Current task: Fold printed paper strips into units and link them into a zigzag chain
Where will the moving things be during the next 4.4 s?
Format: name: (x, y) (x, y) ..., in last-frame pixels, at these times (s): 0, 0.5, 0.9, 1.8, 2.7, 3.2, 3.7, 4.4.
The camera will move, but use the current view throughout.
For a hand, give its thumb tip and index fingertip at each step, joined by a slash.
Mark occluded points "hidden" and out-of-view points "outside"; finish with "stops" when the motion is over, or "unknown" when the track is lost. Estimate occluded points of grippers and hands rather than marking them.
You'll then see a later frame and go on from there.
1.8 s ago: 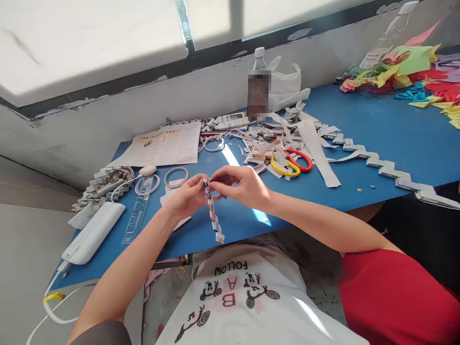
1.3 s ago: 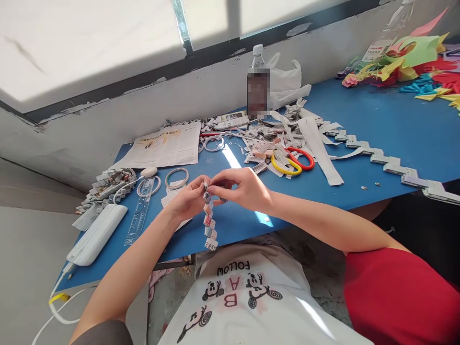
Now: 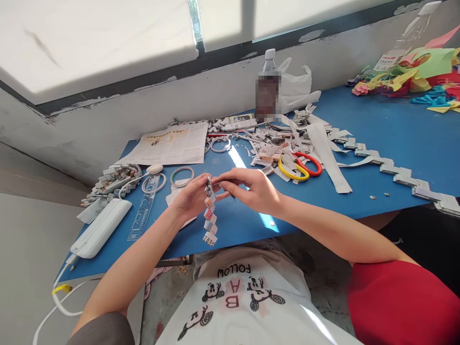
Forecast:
short zigzag chain of folded printed paper: (210, 212) (221, 210) (229, 209) (239, 208) (232, 198) (233, 197) (233, 205) (231, 208)
left hand: (211, 176)/(208, 183) (217, 181)/(213, 187) (221, 183)/(220, 185) (218, 183)/(219, 185) (216, 178)/(219, 178) (218, 182)/(220, 179) (224, 189)/(222, 187) (226, 185)/(226, 184)
right hand: (222, 185)/(213, 184) (218, 188)/(216, 187) (224, 187)/(221, 190) (224, 187)/(221, 189) (226, 180)/(220, 174) (225, 182)/(225, 182) (229, 188)/(229, 184) (226, 188)/(225, 185)

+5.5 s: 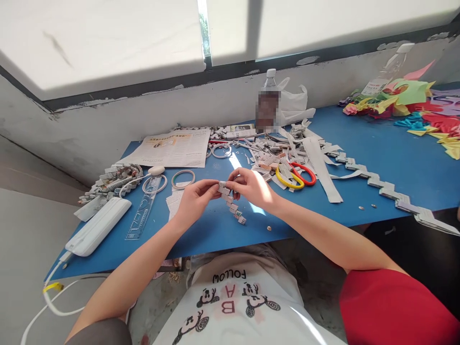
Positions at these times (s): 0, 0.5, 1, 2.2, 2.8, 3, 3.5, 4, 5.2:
short zigzag chain of folded printed paper: (232, 204) (232, 203) (233, 209) (229, 204) (230, 207) (231, 208) (229, 205) (220, 215) (223, 210)
left hand: (223, 187)/(222, 186) (221, 185)/(219, 187) (223, 191)/(219, 189) (223, 193)/(220, 182) (224, 195)/(221, 185) (224, 196)/(221, 186) (219, 189)/(217, 178) (218, 189)/(214, 183) (219, 197)/(222, 195)
right hand: (224, 184)/(229, 185) (226, 185)/(228, 192) (226, 189)/(230, 196) (223, 184)/(228, 188) (223, 188)/(225, 189) (221, 188)/(224, 190) (227, 189)/(225, 184) (229, 201)/(223, 194) (223, 193)/(222, 194)

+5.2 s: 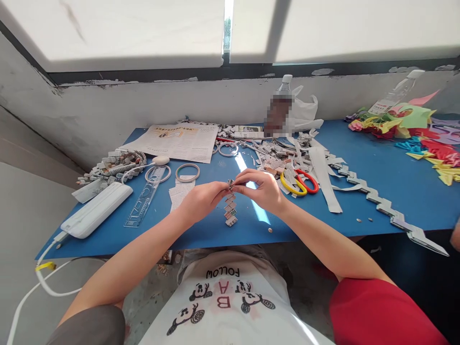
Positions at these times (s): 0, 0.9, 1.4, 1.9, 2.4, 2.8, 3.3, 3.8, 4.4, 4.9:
short zigzag chain of folded printed paper: (230, 205) (230, 205) (230, 208) (230, 208) (231, 204) (231, 201) (227, 194) (229, 193) (232, 199) (230, 206)
left hand: (227, 192)/(230, 191) (225, 192)/(224, 192) (230, 197)/(227, 192) (231, 194)/(229, 191) (229, 183)/(229, 179) (229, 183)/(230, 179) (224, 190)/(233, 186) (231, 183)/(228, 184) (224, 173)/(222, 178) (227, 178)/(227, 182)

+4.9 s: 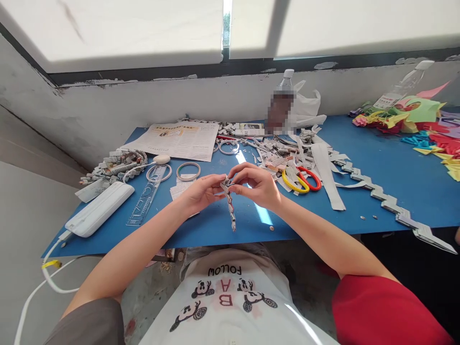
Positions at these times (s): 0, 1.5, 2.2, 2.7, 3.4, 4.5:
short zigzag chain of folded printed paper: (230, 204) (233, 205) (232, 202) (229, 205) (239, 207) (241, 206)
left hand: (227, 176)/(227, 180) (230, 179)/(228, 185) (229, 179)/(230, 183) (232, 182)/(231, 187) (229, 184)/(227, 184) (230, 187)/(228, 184)

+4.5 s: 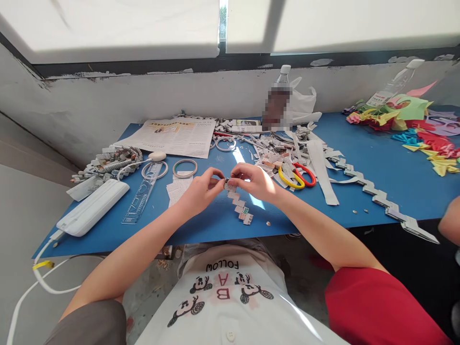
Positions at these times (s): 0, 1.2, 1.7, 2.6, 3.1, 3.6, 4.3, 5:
short zigzag chain of folded printed paper: (238, 202) (228, 188) (232, 186) (230, 188) (230, 190) (227, 190) (217, 211) (214, 213)
left hand: (227, 183)/(225, 181) (222, 188)/(230, 181) (223, 191)/(233, 184) (225, 187)/(230, 182) (224, 188)/(229, 184) (226, 186)/(229, 187) (230, 192)/(223, 203) (232, 196)/(219, 206)
right hand: (227, 181)/(232, 182) (236, 185)/(230, 185) (237, 190)/(234, 188) (233, 183)/(234, 182) (232, 185)/(230, 185) (231, 181)/(234, 182) (228, 184)/(232, 186) (231, 187)/(230, 190)

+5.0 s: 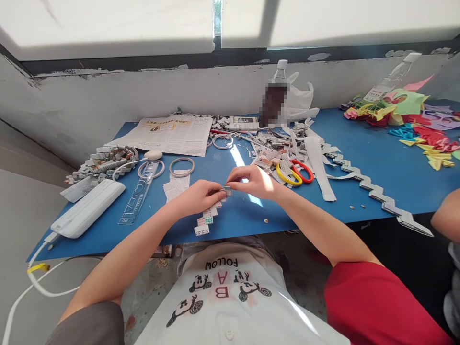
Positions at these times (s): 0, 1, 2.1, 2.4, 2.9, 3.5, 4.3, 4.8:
short zigzag chain of folded printed paper: (211, 212) (210, 210) (214, 205) (217, 204) (215, 198) (217, 198) (222, 190) (222, 190)
left hand: (228, 194)/(216, 205) (226, 194)/(211, 202) (229, 186)/(222, 198) (229, 185)/(227, 194) (224, 176)/(231, 191) (224, 177)/(236, 190) (227, 183)/(222, 204) (224, 176)/(226, 201)
right hand: (227, 185)/(227, 188) (222, 183)/(227, 185) (224, 177)/(224, 177) (222, 183)/(226, 183) (225, 175)/(227, 181) (224, 173)/(229, 179) (225, 180)/(233, 182) (224, 178)/(233, 183)

